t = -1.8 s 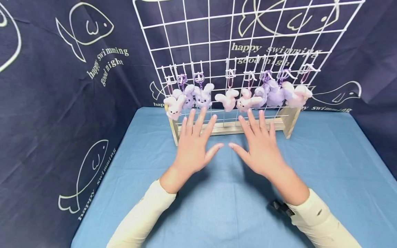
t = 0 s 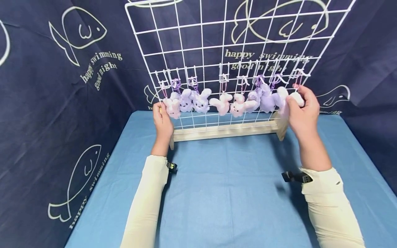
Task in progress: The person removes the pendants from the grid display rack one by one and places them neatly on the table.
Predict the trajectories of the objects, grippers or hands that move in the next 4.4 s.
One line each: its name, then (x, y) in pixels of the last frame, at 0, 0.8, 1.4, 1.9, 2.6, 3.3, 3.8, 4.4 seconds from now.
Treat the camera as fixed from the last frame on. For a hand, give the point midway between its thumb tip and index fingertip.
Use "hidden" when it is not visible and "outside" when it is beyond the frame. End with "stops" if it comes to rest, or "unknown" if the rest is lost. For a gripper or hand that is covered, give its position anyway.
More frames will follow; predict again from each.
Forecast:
pink plush bunny pendant: (289, 102) (298, 104) (281, 124) (272, 135) (260, 149) (262, 157) (270, 164) (270, 164)
right hand: (297, 90) (307, 88) (280, 115) (272, 134) (272, 151) (265, 161) (266, 126) (277, 110)

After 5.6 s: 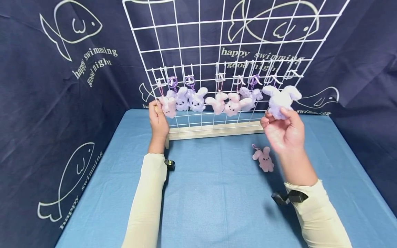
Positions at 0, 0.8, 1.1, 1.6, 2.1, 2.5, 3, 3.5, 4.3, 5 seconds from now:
purple plush bunny pendant: (280, 102) (289, 108) (278, 111) (263, 122) (251, 137) (247, 147) (244, 154) (242, 155) (247, 158) (247, 158)
right hand: (285, 108) (291, 107) (279, 108) (262, 121) (249, 138) (249, 150) (250, 156) (245, 156) (240, 132) (254, 111)

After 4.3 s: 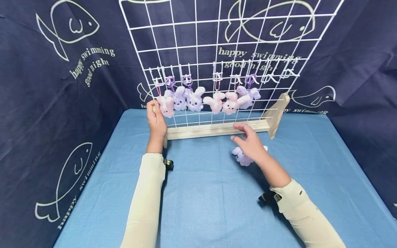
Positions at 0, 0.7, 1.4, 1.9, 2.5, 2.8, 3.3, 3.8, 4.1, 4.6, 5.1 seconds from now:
purple plush bunny pendant: (248, 96) (248, 96) (249, 101) (256, 103) (261, 103) (264, 103) (267, 102) (255, 110) (243, 119) (235, 129) (230, 136)
right hand: (237, 131) (251, 111) (256, 109) (263, 107) (268, 107) (272, 107) (276, 108) (267, 111) (252, 115) (241, 122) (233, 131)

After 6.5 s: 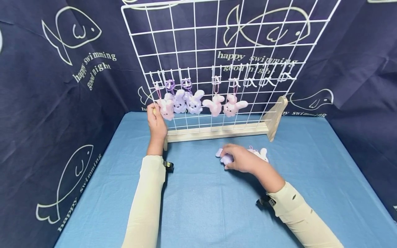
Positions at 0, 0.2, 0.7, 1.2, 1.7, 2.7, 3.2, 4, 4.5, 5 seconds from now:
pink plush bunny pendant: (232, 107) (232, 107) (232, 107) (232, 107) (233, 111) (230, 114) (225, 120) (221, 127) (217, 139) (216, 150)
right hand: (227, 163) (229, 166) (231, 128) (237, 114) (238, 110) (232, 114) (233, 113) (227, 123) (221, 133) (220, 142)

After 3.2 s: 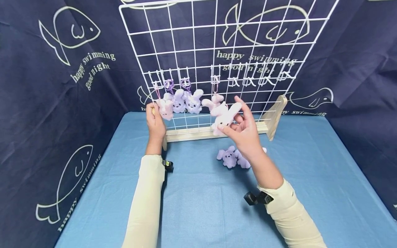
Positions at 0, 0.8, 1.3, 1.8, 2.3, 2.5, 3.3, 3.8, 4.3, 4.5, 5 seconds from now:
pink plush bunny pendant: (224, 119) (220, 127) (216, 138) (215, 149) (214, 155) (214, 156) (213, 157) stops
right hand: (232, 113) (226, 123) (221, 133) (219, 142) (218, 148) (217, 149) (214, 149) (216, 149) (214, 139) (218, 127) (227, 116)

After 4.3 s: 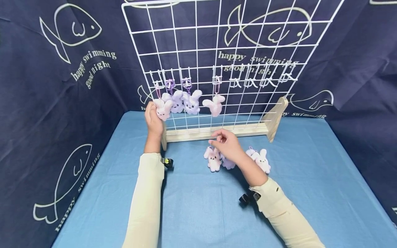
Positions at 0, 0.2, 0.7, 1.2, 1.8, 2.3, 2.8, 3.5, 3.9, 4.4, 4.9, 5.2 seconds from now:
pink plush bunny pendant: (215, 106) (215, 106) (215, 106) (220, 112) (221, 113) (215, 123) (211, 126) (206, 127) (205, 130) (201, 134) (200, 139) (199, 143)
right hand: (215, 139) (219, 127) (228, 117) (229, 112) (230, 112) (219, 120) (217, 128) (209, 126) (208, 128) (202, 134) (200, 139) (200, 142)

